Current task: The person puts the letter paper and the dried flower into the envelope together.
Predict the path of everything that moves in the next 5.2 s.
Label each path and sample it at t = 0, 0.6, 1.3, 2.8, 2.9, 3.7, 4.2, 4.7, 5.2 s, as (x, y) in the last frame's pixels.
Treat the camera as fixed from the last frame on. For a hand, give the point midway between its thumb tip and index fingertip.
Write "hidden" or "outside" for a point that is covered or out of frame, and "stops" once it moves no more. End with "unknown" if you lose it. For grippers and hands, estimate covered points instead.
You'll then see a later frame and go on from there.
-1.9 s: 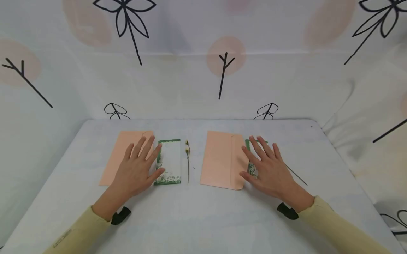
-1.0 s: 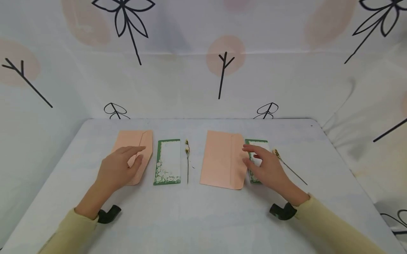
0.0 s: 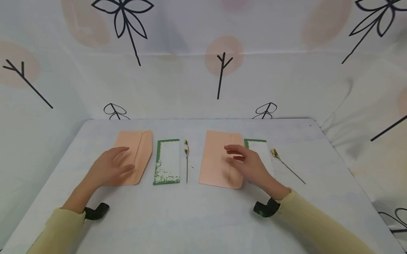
left hand: (135, 158) (141, 163) (142, 165) (141, 166) (142, 166) (141, 165) (138, 160) stops
right hand: (231, 154) (212, 154) (187, 154) (148, 157) (147, 158) (144, 163) (144, 165) (142, 166) (141, 166)

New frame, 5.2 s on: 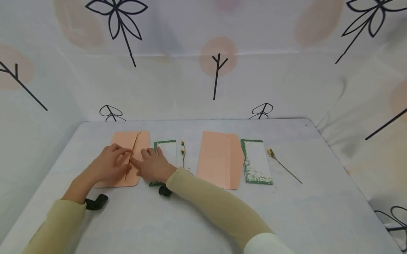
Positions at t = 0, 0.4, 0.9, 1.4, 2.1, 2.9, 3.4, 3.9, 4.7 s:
right hand: (137, 168) (138, 168) (138, 168) (139, 168) (143, 168) (164, 151) (169, 155) (168, 155) (170, 153)

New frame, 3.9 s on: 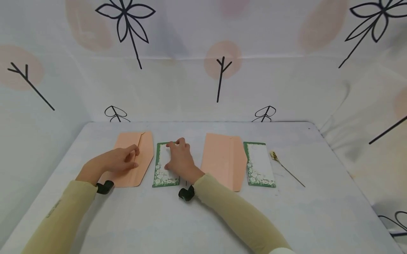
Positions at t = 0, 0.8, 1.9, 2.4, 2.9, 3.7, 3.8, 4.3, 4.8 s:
green-bordered letter paper: (167, 164) (167, 165) (165, 165) (166, 165) (168, 165) (163, 155) (161, 154) (157, 152) (154, 154)
right hand: (171, 156) (174, 154) (169, 155) (172, 158) (177, 156) (175, 149) (173, 149) (168, 147) (165, 151)

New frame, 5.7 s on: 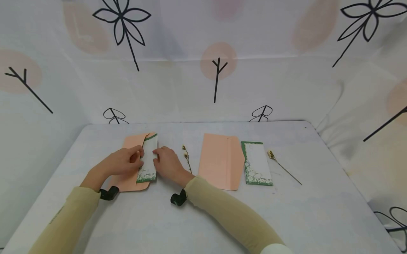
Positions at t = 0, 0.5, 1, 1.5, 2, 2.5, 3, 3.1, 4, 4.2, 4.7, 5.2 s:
green-bordered letter paper: (147, 159) (146, 161) (143, 162) (143, 162) (143, 161) (142, 162) (137, 164) (136, 164) hidden hidden hidden hidden
right hand: (158, 156) (157, 158) (154, 160) (154, 160) (157, 155) (158, 157) (154, 160) (153, 161) (150, 159) (151, 160) (153, 161) (161, 159)

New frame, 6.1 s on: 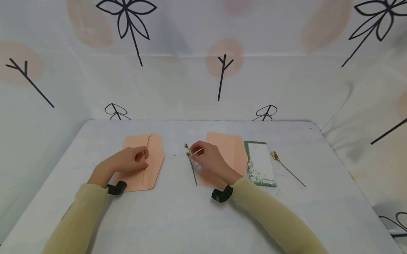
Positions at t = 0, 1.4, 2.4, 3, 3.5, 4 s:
dried flower with two buds: (191, 162) (186, 164) (185, 164) (184, 159) (180, 154) (175, 154)
right hand: (197, 155) (193, 161) (192, 165) (191, 161) (185, 157) (179, 156)

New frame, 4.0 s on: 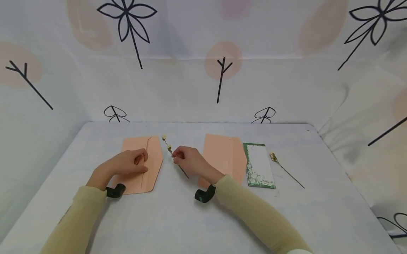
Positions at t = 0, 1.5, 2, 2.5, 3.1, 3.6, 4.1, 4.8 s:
dried flower with two buds: (174, 156) (150, 156) (147, 156) (147, 156) (146, 155) (144, 157) (143, 161) (140, 160)
left hand: (151, 166) (152, 166) (151, 166) (150, 164) (147, 163) (146, 161) stops
right hand: (178, 159) (155, 160) (152, 157) (152, 157) (152, 158) (149, 160) (148, 164) (145, 160)

